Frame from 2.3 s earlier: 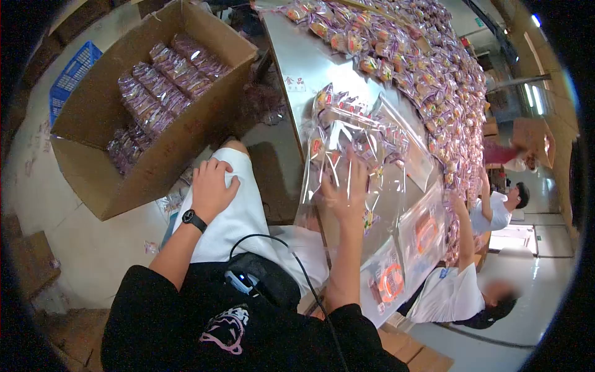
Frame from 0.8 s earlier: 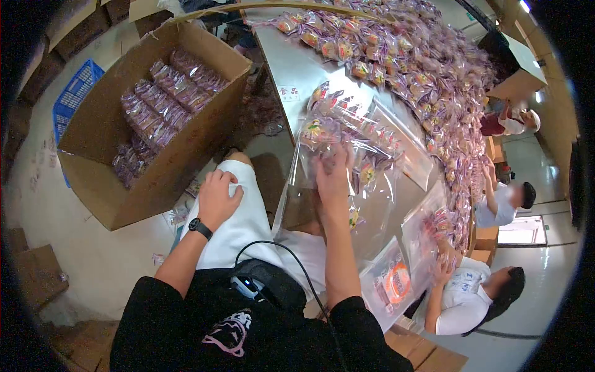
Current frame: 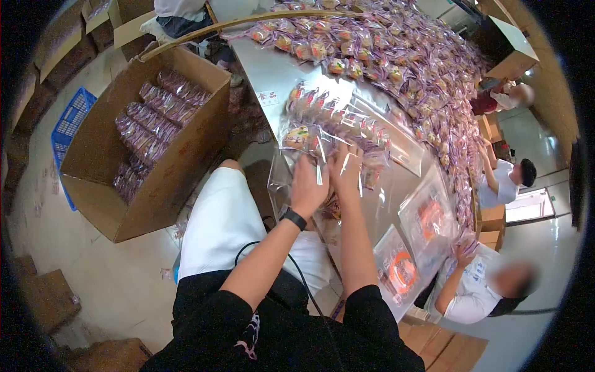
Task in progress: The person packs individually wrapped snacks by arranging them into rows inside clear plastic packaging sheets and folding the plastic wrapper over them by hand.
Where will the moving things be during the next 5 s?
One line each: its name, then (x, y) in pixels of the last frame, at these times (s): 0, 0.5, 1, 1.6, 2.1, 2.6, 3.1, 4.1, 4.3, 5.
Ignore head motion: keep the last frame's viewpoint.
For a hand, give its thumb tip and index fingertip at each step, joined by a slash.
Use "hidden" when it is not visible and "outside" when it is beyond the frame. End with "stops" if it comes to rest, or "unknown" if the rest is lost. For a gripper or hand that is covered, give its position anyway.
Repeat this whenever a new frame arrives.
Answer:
left hand: (324, 168)/(307, 152) (312, 151)/(310, 133) (301, 149)/(304, 132) (304, 147)/(305, 132) (328, 155)/(313, 155) (326, 154)/(317, 150) (320, 158)/(312, 148) (314, 147)/(305, 135) (311, 150)/(308, 136) (324, 152)/(316, 139)
right hand: (334, 155)/(343, 135) (316, 155)/(336, 134) (332, 171)/(351, 149) (349, 163)/(355, 158) (332, 169)/(347, 150) (337, 163)/(362, 156) (334, 167)/(351, 156) (322, 165)/(350, 151) (328, 164)/(355, 156) (334, 169)/(342, 156)

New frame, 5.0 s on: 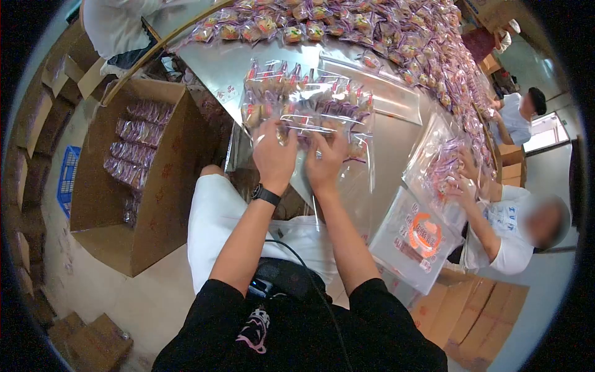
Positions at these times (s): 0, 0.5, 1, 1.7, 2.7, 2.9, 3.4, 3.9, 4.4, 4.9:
left hand: (294, 132)/(281, 120) (307, 140)/(304, 120) (305, 138)/(301, 121) (318, 142)/(317, 125) (308, 139)/(309, 122) (301, 137)/(302, 120) (291, 157)/(292, 135) (217, 228)/(219, 226) (218, 211)/(197, 189) (234, 181)/(213, 161)
right hand: (314, 145)/(318, 128) (318, 142)/(346, 126) (325, 146)/(337, 130) (329, 151)/(331, 127) (325, 141)/(343, 124) (328, 141)/(343, 128) (319, 143)/(345, 129) (329, 140)/(343, 126) (324, 170)/(353, 148) (380, 168)/(412, 150)

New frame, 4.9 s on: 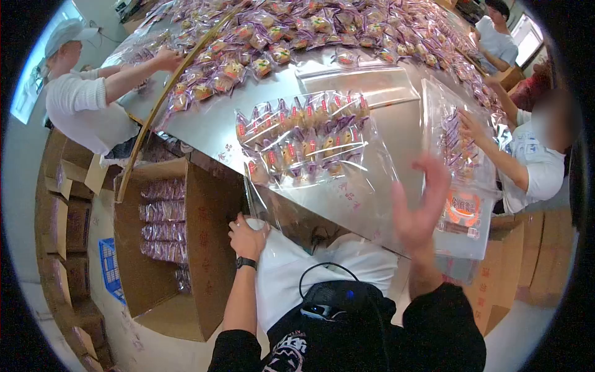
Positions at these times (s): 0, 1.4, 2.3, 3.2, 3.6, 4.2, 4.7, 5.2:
handful of purple-wrapped snacks: hidden (278, 55) (326, 61) (439, 187) (378, 247) (348, 247) (326, 246) (330, 250)
left hand: (268, 228)/(241, 216) (251, 208)/(243, 211) (248, 210)/(241, 215) (224, 233)/(221, 230) (361, 259)/(342, 218) (307, 252)/(282, 233) (318, 261)/(287, 233) (326, 263)/(292, 234)
right hand: (396, 182)/(419, 154) (258, 76)/(260, 55) (327, 68)/(326, 51) (454, 195)/(449, 177) (388, 269)/(384, 243) (400, 277)/(382, 240) (337, 269)/(341, 230) (366, 252)/(346, 232)

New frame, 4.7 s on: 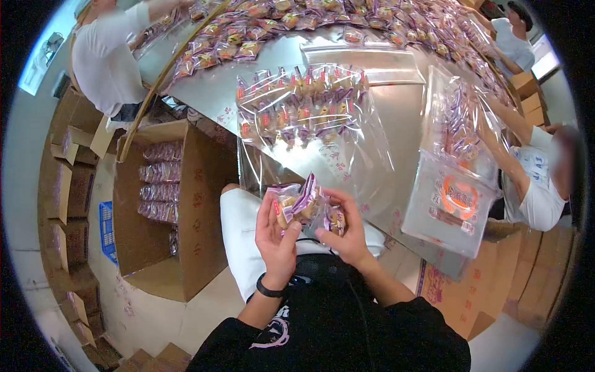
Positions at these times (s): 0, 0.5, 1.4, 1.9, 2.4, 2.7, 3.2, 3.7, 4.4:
handful of purple-wrapped snacks: (307, 208) (310, 213) (319, 214) (318, 217) (333, 212) (333, 209) (351, 194) (351, 185) (348, 201)
left hand: (296, 222)/(270, 191) (305, 225)/(276, 193) (305, 232)/(285, 198) (309, 235)/(291, 196) (326, 233)/(312, 191) (311, 214)/(305, 191) (364, 229)/(323, 176) (371, 219)/(321, 170) (348, 235)/(338, 192)
right hand: (316, 233)/(324, 193) (345, 218)/(329, 197) (344, 214)/(341, 189) (317, 243)/(336, 194) (340, 217)/(345, 190) (347, 219)/(346, 186) (371, 203)/(364, 182) (374, 188)/(375, 175) (351, 226)/(369, 192)

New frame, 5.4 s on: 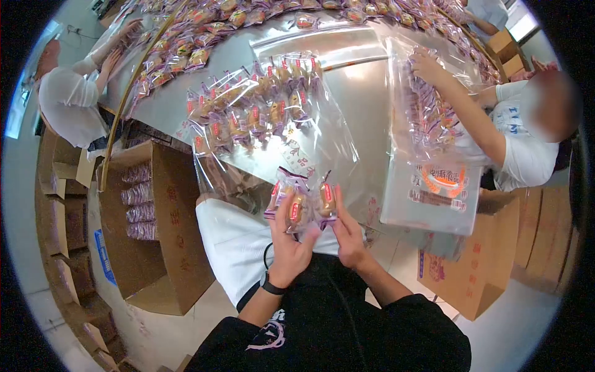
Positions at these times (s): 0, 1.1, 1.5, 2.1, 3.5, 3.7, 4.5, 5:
handful of purple-wrapped snacks: (300, 202) (315, 159) (309, 177) (274, 182) (283, 201) (292, 198) (308, 192) (301, 214)
left hand: (324, 227)/(287, 193) (341, 178)/(287, 145) (332, 192)/(289, 165) (297, 189)/(250, 175) (301, 222)/(264, 201) (308, 227)/(272, 201) (300, 200)/(298, 179) (280, 145)/(287, 117)
right hand: (322, 224)/(333, 186) (349, 154)/(357, 138) (337, 145)/(336, 129) (286, 216)/(290, 168) (281, 223)/(296, 181) (276, 220)/(301, 170) (293, 208)/(303, 181) (304, 226)/(311, 190)

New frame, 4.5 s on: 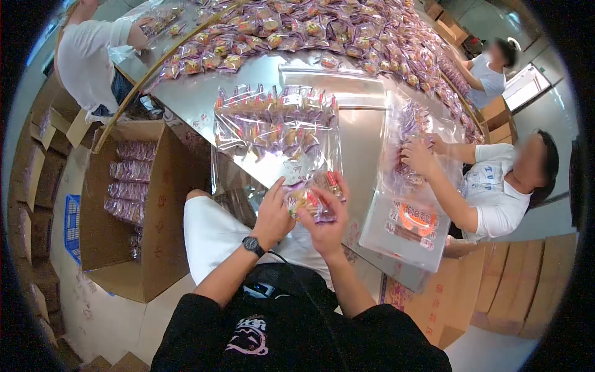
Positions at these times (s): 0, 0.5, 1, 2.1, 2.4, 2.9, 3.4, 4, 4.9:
clear plastic bag with rows of snacks: (276, 144) (276, 141) (276, 141) (284, 138) (282, 137) (282, 136) (268, 135) (259, 137) (254, 137)
handful of purple-wrapped snacks: (314, 199) (303, 217) (302, 171) (328, 128) (332, 131) (334, 136) (316, 138) (310, 137) (308, 132)
left hand: (295, 212)/(298, 191) (292, 159)/(306, 136) (287, 134)/(283, 127) (316, 145)/(314, 134) (309, 141)/(307, 132) (296, 143)/(298, 126) (292, 144)/(296, 124) (298, 145)/(293, 116) (297, 134)/(291, 111)
right hand: (298, 210)/(312, 189) (306, 226)/(314, 199) (294, 168)/(303, 155) (334, 127)/(339, 121) (338, 132)/(344, 124) (337, 134)/(345, 128) (307, 146)/(314, 128) (310, 142)/(312, 121) (307, 140)/(320, 118)

